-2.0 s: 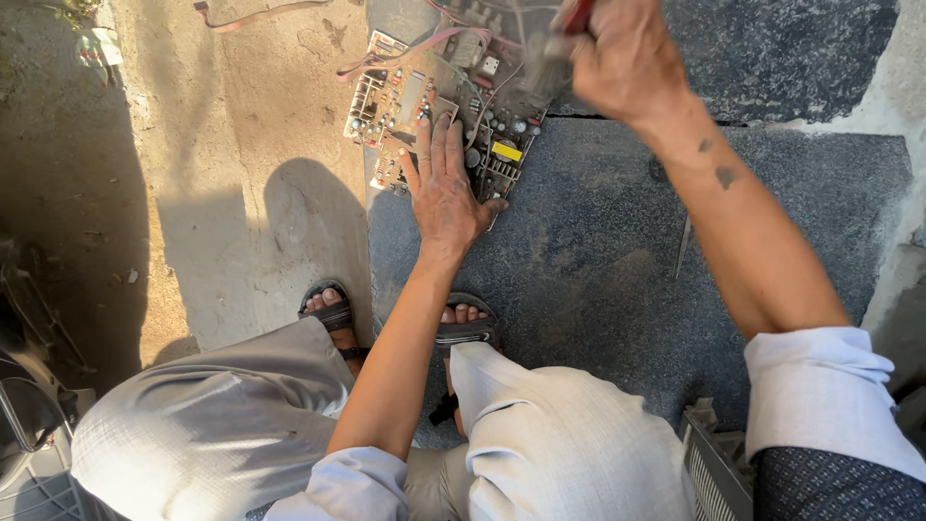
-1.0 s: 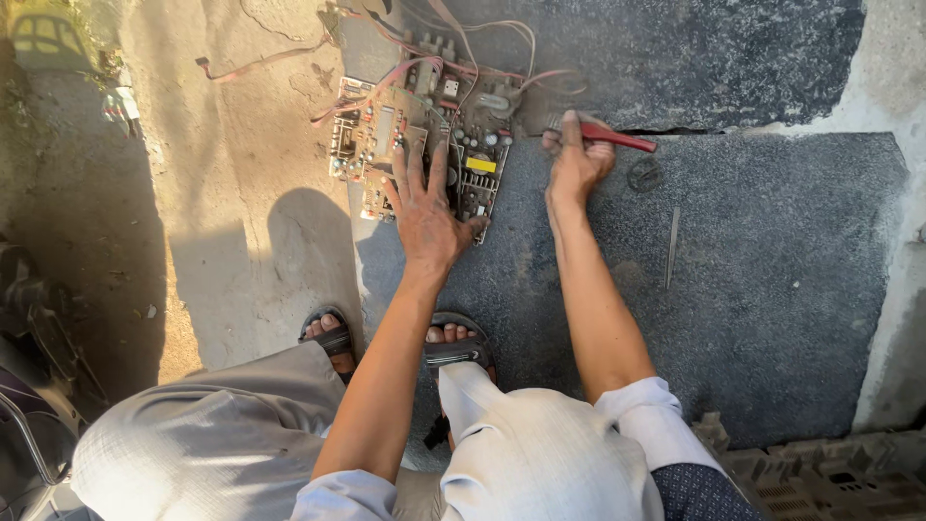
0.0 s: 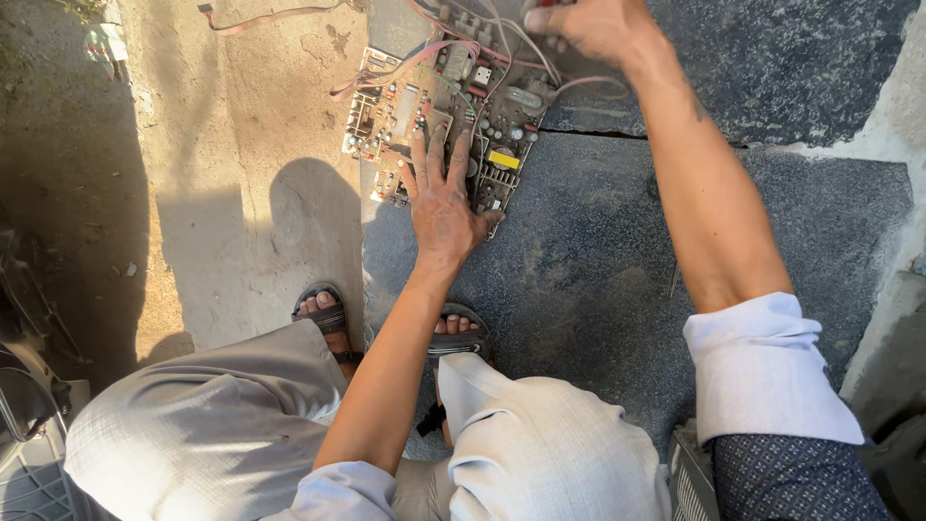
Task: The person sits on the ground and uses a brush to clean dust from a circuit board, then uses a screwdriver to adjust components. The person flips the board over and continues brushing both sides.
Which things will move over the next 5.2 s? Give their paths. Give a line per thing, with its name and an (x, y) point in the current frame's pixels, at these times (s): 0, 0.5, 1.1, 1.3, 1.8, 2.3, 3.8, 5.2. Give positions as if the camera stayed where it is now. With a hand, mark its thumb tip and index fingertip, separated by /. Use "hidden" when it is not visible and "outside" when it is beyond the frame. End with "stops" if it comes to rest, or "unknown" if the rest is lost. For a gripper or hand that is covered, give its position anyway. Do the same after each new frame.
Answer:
dusty circuit board with wires: (449, 119) (446, 129) (442, 135) (445, 134) (440, 135) (441, 137) (441, 147) (505, 111)
red-handled paintbrush: (544, 9) (545, 62) (546, 127) (518, 123) (648, 156) (518, 122) (507, 215) (660, 292)
left hand: (503, 225)/(465, 133) (500, 225)/(458, 134) (499, 223)/(448, 136) (496, 222)/(446, 134) (497, 226)/(444, 137) (494, 227)/(443, 135) (466, 249)/(441, 146) (444, 123)/(438, 109)
right hand: (528, 4)/(542, 4) (753, 5)/(748, 13) (515, 136)/(522, 134) (502, 134)/(509, 136) (631, 139)/(641, 136) (500, 132)/(506, 127) (486, 210)/(496, 203) (643, 282)/(650, 278)

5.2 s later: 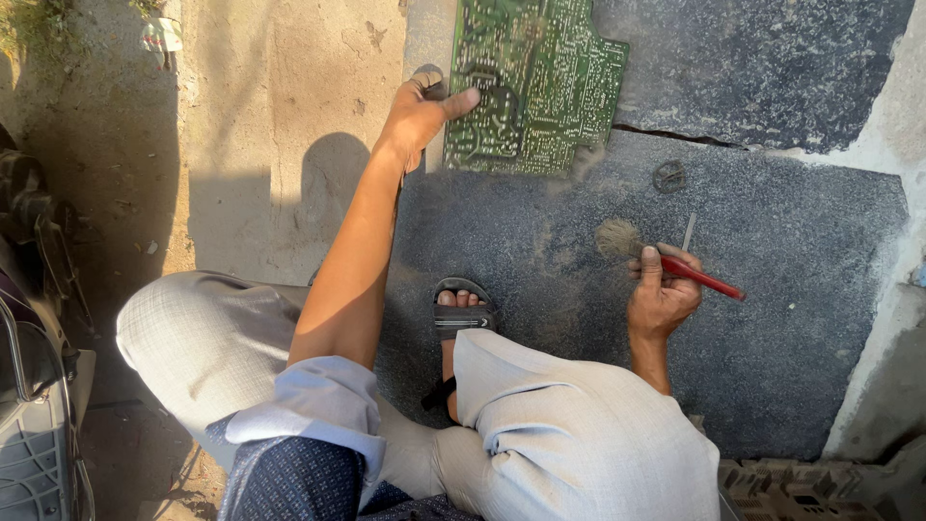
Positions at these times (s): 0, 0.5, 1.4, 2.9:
dusty circuit board with wires: (530, 80) (518, 92) (520, 82) (226, 124)
red-handled paintbrush: (666, 262) (609, 126) (610, 104) (426, 76)
left hand: (475, 84)/(468, 79) (464, 72)/(446, 49) (469, 32)/(448, 30) (140, 116)/(96, 68)
right hand: (650, 251)/(657, 249) (593, 110)/(591, 121) (582, 107)/(595, 104) (452, 28)/(428, 48)

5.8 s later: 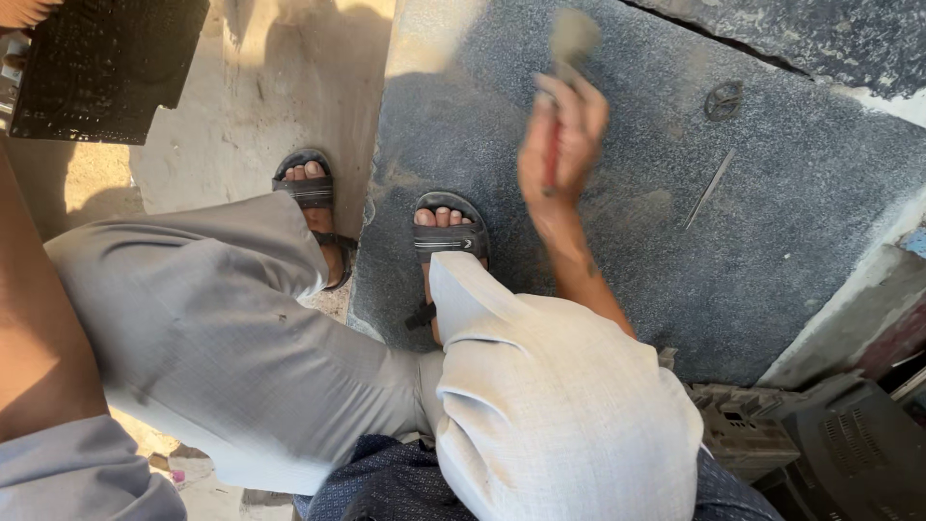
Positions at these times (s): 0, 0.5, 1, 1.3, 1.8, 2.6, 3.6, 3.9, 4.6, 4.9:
dusty circuit board with wires: hidden hidden (103, 20) (92, 6) outside outside outside outside outside outside
red-handled paintbrush: (558, 101) (406, 78) outside (769, 32) outside outside outside (760, 100) (645, 154) (626, 98)
right hand: (547, 119)/(545, 98) (414, 75)/(409, 51) outside outside outside outside outside (774, 78)/(775, 67) (637, 144)/(641, 134) (636, 89)/(643, 93)

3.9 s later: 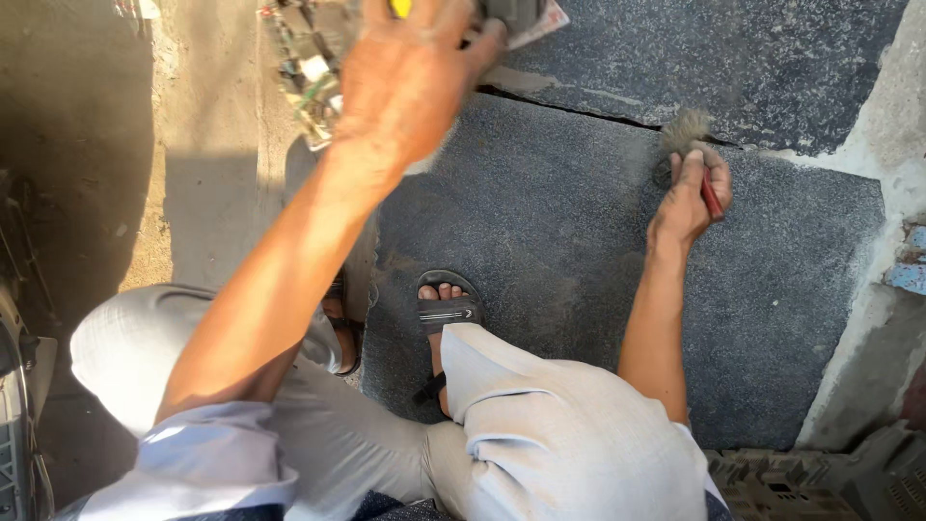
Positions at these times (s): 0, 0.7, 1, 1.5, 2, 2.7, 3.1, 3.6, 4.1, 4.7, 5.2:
dusty circuit board with wires: (391, 36) (486, 90) (495, 98) (493, 95) (496, 111) (492, 101) (493, 105) stops
red-handled paintbrush: (700, 166) (616, 213) (589, 169) (558, 198) (565, 143) (608, 175) (555, 149) (615, 256) (592, 255) stops
thin metal tweezer-like tool: (679, 243) (679, 243) (679, 243) (679, 243) (679, 243) (679, 243) (679, 243) (679, 243) (685, 243) (572, 161) (587, 163)
left hand: (451, 56)/(483, 30) (516, 151)/(538, 123) (475, 182)/(471, 106) (478, 181)/(472, 107) (478, 178)/(474, 107) (476, 179)/(473, 107) (476, 177)/(472, 106) (472, 178)/(471, 104) (487, 184)/(485, 109) stops
right hand: (700, 148)/(699, 140) (599, 211)/(602, 204) (588, 169)/(595, 171) (549, 179)/(560, 184) (546, 141)/(552, 151) (587, 171)/(596, 177) (545, 147)/(553, 149) (607, 270)/(612, 271) (681, 247)/(683, 250) (568, 157)/(571, 152) (580, 160)/(580, 155)

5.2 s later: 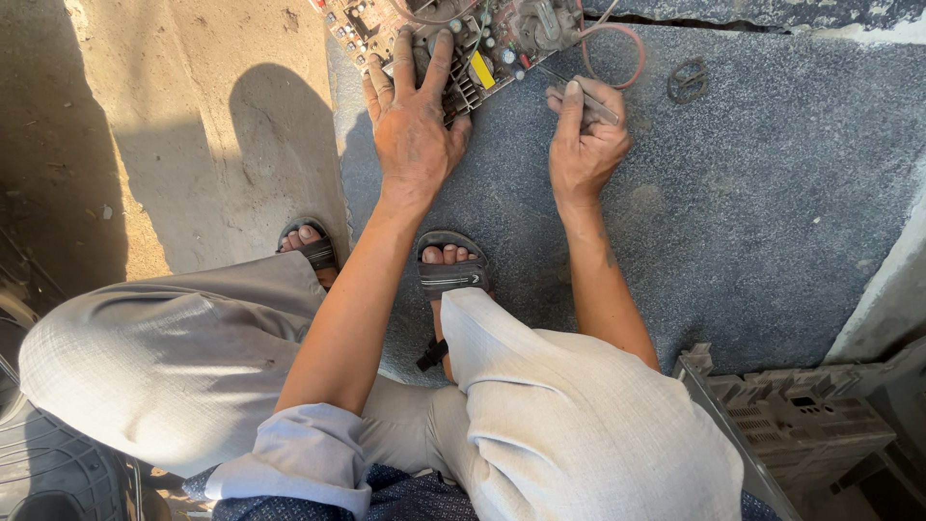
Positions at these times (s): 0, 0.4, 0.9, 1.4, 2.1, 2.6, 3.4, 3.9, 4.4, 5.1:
dusty circuit board with wires: (456, 32) (452, 34) (453, 31) (457, 38) (456, 36) (457, 35) (454, 68) (453, 61) (446, 29) (446, 8)
thin metal tweezer-like tool: (576, 91) (540, 87) (563, 100) (535, 98) (560, 106) (562, 88) (499, 145) (485, 163) (560, 129) (524, 74)
left hand: (462, 125)/(447, 35) (462, 125)/(443, 35) (461, 125)/(444, 34) (462, 125)/(443, 33) (461, 126)/(443, 36) (448, 125)/(429, 32) (384, 143)/(363, 102) (382, 146)/(362, 101) (452, 130)/(401, 54) (471, 121)/(461, 53)
right hand: (568, 87)/(569, 78) (537, 85)/(544, 73) (558, 93)/(562, 90) (521, 93)/(528, 83) (544, 97)/(549, 90) (543, 86)/(547, 82) (494, 139)/(499, 129) (488, 147)/(493, 146) (549, 123)/(556, 110) (524, 76)/(533, 60)

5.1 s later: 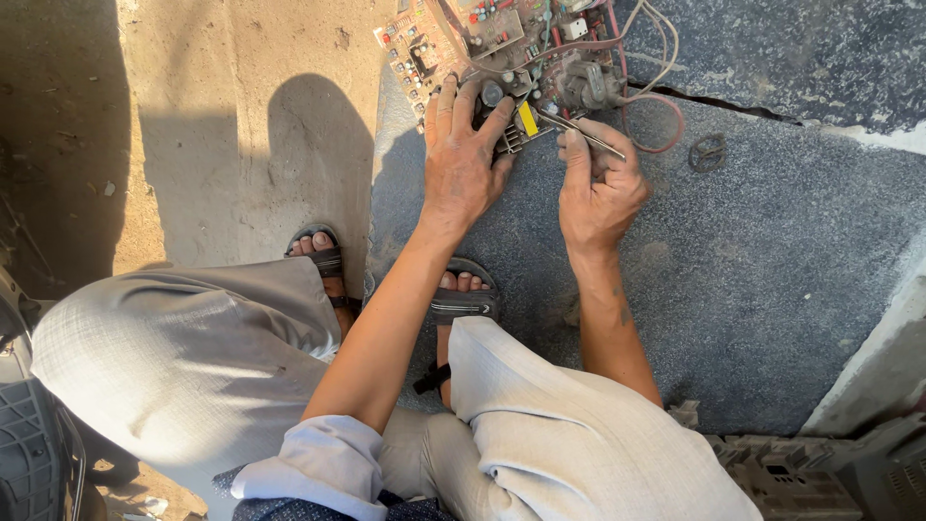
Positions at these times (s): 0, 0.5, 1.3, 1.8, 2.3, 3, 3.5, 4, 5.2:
dusty circuit board with wires: (503, 58) (488, 71) (507, 52) (507, 49) (511, 49) (500, 43) (496, 36) (500, 34) (494, 46)
red-handled paintbrush: (573, 307) (573, 307) (573, 307) (880, 107) (795, 81) (684, 77) (614, 97) (593, 115) outside
thin metal tweezer-like tool: (582, 133) (574, 40) (668, 260) stops
left hand: (507, 162)/(510, 100) (462, 102)/(457, 7) outside (435, 39)/outside outside (440, 9)/outside (398, 43)/(374, 2) outside outside
right hand: (571, 132)/(581, 119) (567, 45)/(570, 38) (592, 264)/(623, 270) (848, 117)/(841, 114) (740, 92)/(755, 80) (630, 84)/(648, 70) (595, 107)/(615, 93) (572, 115)/(591, 100) outside

